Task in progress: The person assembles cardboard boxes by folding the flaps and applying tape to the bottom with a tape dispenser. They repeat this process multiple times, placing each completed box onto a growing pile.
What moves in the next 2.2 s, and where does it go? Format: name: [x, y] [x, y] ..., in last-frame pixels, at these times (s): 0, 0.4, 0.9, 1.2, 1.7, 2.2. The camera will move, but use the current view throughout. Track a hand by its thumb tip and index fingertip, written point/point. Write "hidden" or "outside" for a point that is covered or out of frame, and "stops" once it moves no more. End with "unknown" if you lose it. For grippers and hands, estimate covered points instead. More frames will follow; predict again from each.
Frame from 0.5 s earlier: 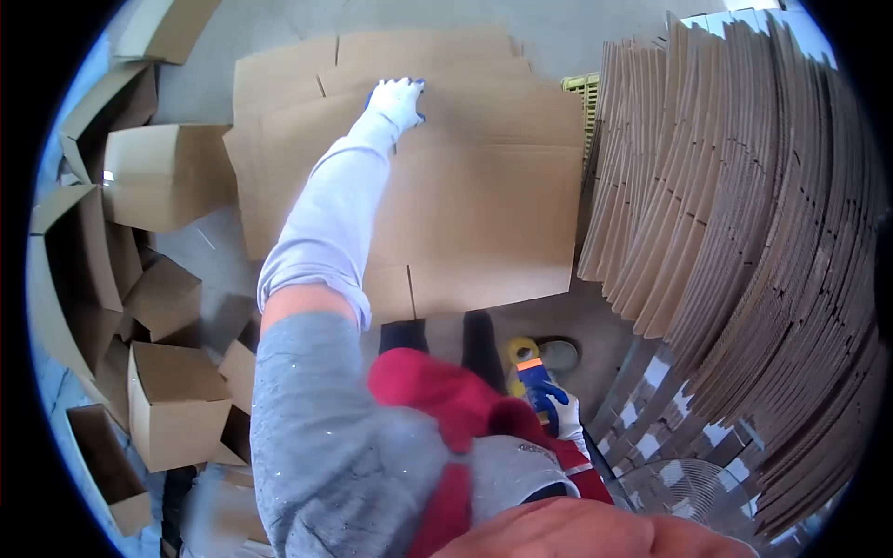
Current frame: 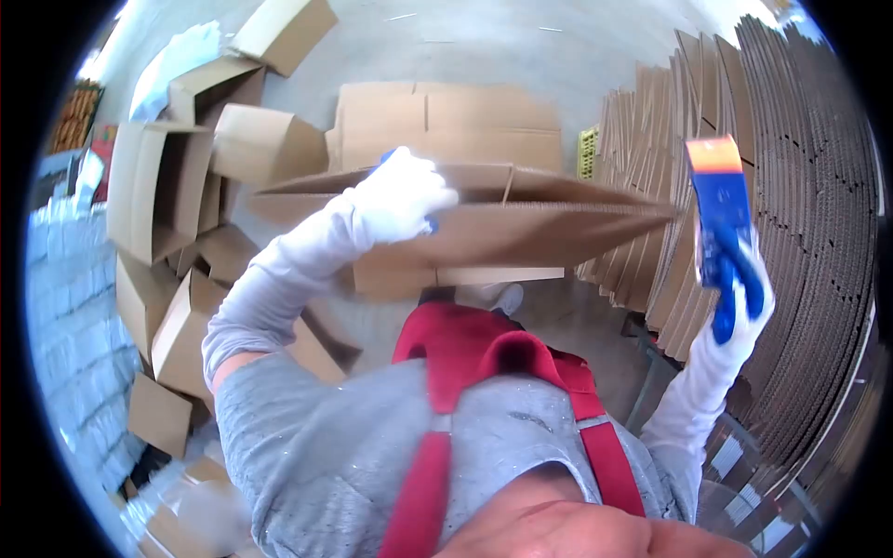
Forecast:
brown cardboard box: [467, 220] [431, 249] [463, 242] [455, 256] [445, 246] [433, 225]
blue and orange tape dispenser: [720, 202] [460, 168] [607, 130] [590, 195] [593, 183] [592, 184]
left hand: [423, 230]/[432, 208] [422, 268]/[427, 261] [391, 332]/[379, 318] [394, 280]/[401, 233] [545, 342]/[535, 307] [462, 297]/[450, 276]
right hand: [728, 262]/[725, 231] [424, 216]/[447, 195] [598, 165]/[590, 131] [567, 230]/[574, 218] [569, 224]/[574, 209] [569, 222]/[575, 205]

